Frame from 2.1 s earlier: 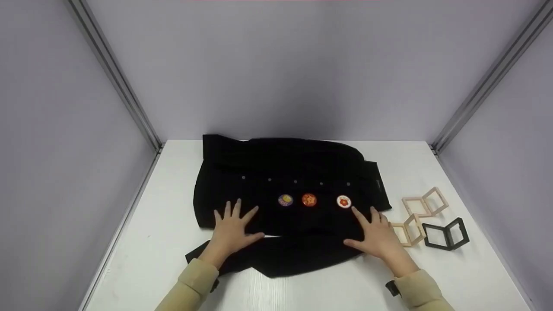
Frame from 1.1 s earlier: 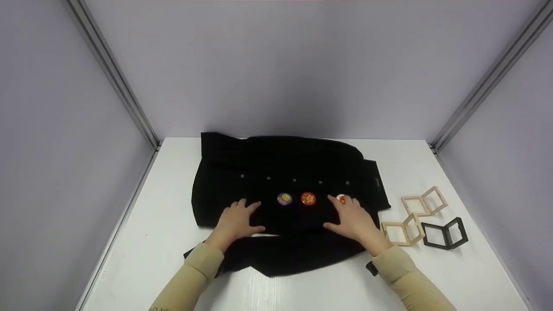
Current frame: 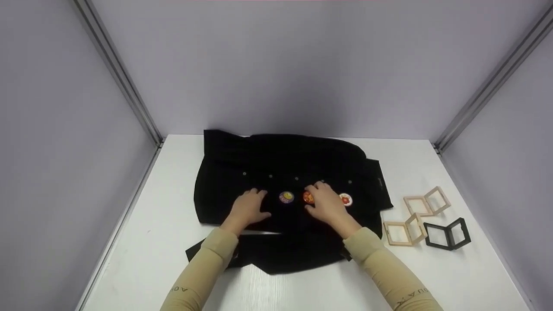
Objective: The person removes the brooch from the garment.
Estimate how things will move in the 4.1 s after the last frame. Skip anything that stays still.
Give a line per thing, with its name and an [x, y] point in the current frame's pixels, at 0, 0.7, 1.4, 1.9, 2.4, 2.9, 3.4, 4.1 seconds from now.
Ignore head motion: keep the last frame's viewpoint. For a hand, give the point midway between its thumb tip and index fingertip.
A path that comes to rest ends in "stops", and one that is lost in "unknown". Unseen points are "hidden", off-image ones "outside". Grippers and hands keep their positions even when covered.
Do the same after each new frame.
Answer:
left hand: [266, 203] [270, 198] [276, 198] [279, 201] stops
right hand: [305, 198] [295, 193] [290, 194] [287, 195] [290, 201] stops

